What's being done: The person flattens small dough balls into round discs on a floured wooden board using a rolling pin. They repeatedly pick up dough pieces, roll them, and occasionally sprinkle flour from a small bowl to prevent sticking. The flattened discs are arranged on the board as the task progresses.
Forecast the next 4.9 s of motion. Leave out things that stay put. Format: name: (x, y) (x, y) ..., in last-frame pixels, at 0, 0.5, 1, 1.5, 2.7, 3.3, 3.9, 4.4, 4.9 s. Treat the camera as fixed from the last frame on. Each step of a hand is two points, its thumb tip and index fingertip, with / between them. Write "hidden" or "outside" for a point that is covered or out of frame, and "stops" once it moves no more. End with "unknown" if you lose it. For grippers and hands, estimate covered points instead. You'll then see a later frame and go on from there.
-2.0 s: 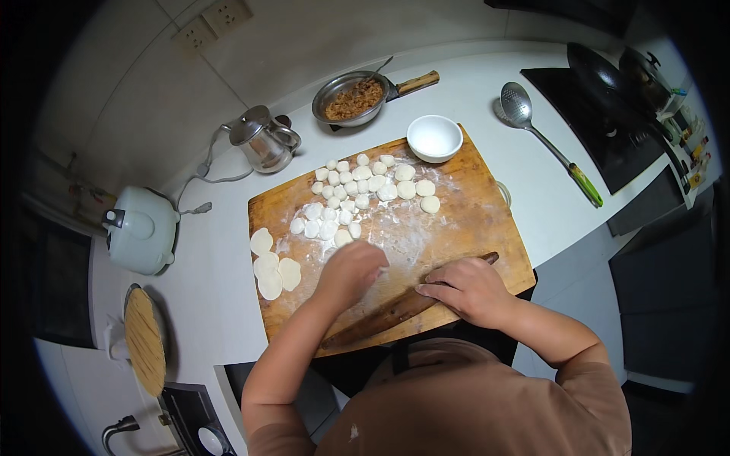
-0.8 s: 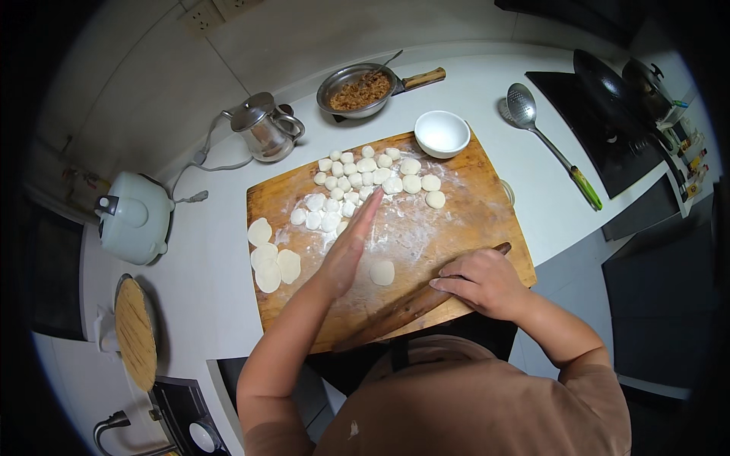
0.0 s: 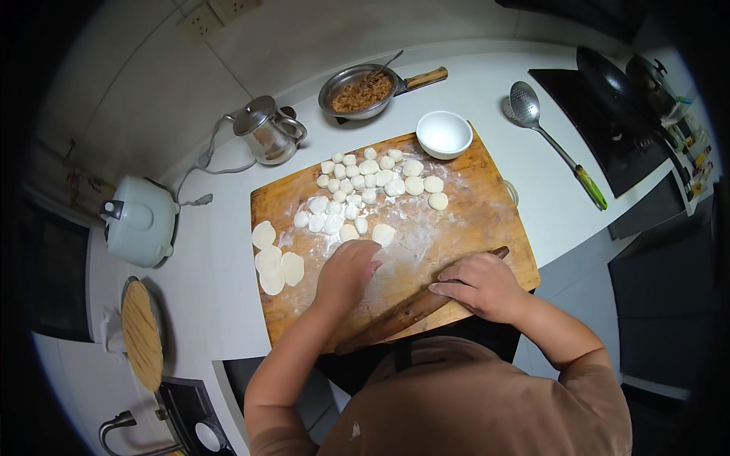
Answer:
dark wooden rolling pin: (422, 303) (423, 302) (422, 296) (398, 254) (399, 302) (403, 305) (409, 314) (417, 293) (407, 273)
small white dough piece: (383, 235) (388, 254) (392, 272) (392, 272) (330, 264) hidden hidden (391, 284) (391, 284)
left hand: (373, 261)/(373, 241) (370, 296)/(367, 253) (366, 299)/(376, 260) (364, 287)/(346, 243) (325, 265)/(320, 255) (352, 281)/(352, 274) (367, 312)/(380, 275) (366, 322)/(364, 272) (366, 311)/(356, 263)
right hand: (456, 293)/(435, 285) (455, 293)/(435, 285) (452, 287)/(433, 278) (407, 257)/(401, 214) (432, 300)/(411, 284) (436, 302)/(416, 288) (442, 306)/(419, 295) (449, 296)/(430, 274) (425, 284)/(414, 236)

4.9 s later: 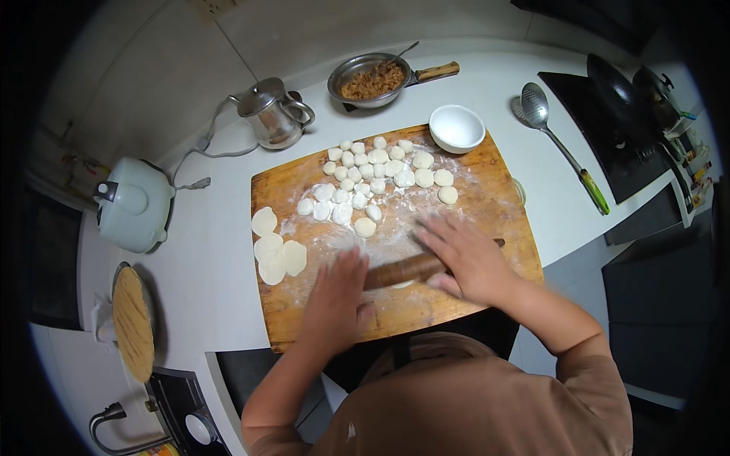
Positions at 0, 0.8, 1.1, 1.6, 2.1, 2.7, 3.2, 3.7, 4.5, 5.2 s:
dark wooden rolling pin: (413, 267) (415, 285) (428, 290) (427, 286) (422, 293) (402, 288) (393, 281) (395, 275) (387, 306) (385, 303)
small white dough piece: (401, 283) (403, 286) (408, 295) (402, 295) (393, 284) (382, 271) stops
left hand: (368, 305)/(359, 255) (396, 271)/(394, 265) (395, 277)/(387, 285) (377, 276)/(376, 269) (341, 285)/(352, 262) (368, 326)/(357, 282) (364, 319)/(346, 273) (358, 296)/(367, 265) (346, 323)/(338, 287) (347, 314)/(339, 280)
right hand: (431, 279)/(422, 229) (441, 300)/(425, 273) (451, 293)/(431, 278) (454, 289)/(436, 275) (455, 288)/(432, 279) (433, 294)/(413, 270) (412, 296)/(396, 246) (416, 286)/(402, 248) (416, 314)/(395, 290) (412, 325)/(394, 286)

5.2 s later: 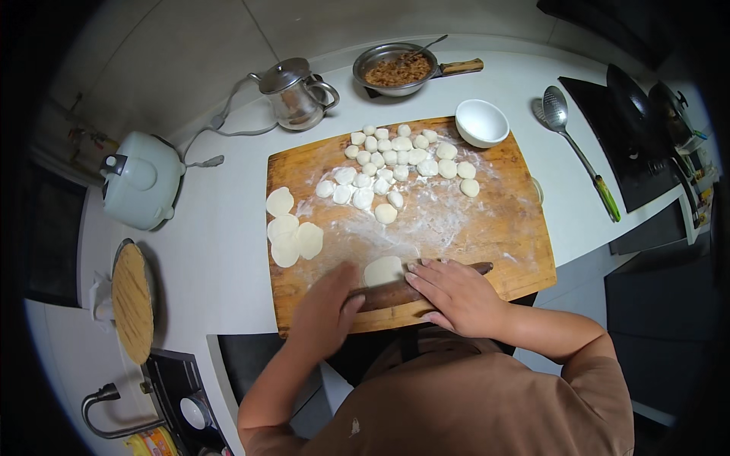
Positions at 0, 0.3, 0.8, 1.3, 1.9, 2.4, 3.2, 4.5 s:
dark wooden rolling pin: (400, 292) (407, 304) (413, 297) (423, 292) (426, 281) (401, 239) (428, 290) (423, 284)
small white dough piece: (383, 271) (384, 273) (293, 233) stops
small white dough piece: (386, 213) (386, 213) (386, 213) (387, 216) (400, 259) (400, 259) (399, 251) (411, 248)
left hand: (361, 301)/(354, 266) (370, 269)/(361, 260) (304, 239)/(302, 227) (379, 219)/(376, 209) (364, 288)/(366, 247) (360, 260)/(345, 212) (401, 261)/(394, 251) (393, 278)/(394, 246)
right hand: (426, 316)/(411, 274) (440, 310)/(422, 288) (451, 299)/(433, 280) (459, 296)/(445, 277) (461, 286)/(447, 264) (414, 236)/(411, 188) (459, 292)/(440, 276) (451, 293)/(432, 274)

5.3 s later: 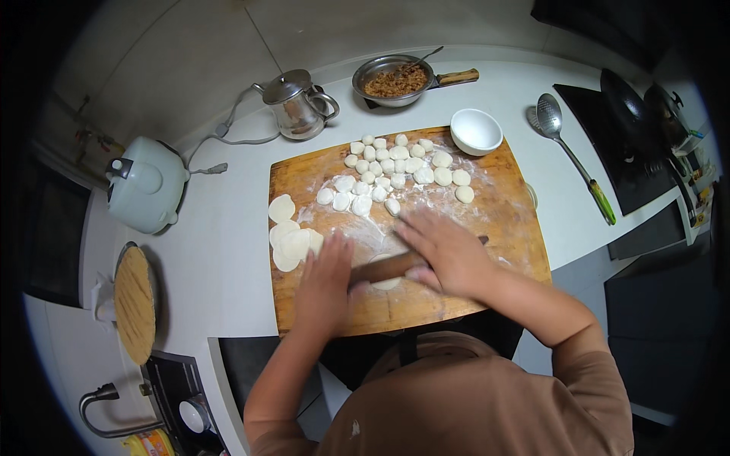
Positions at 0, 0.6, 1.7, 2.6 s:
dark wooden rolling pin: (399, 264) (393, 268) (390, 259) (381, 262)
left hand: (357, 288)/(347, 242) (360, 308)/(343, 265) (350, 284)/(335, 240) (345, 292)/(321, 249)
right hand: (411, 274)/(404, 227) (410, 274)/(398, 226) (406, 258)/(397, 209) (391, 256)/(374, 218)

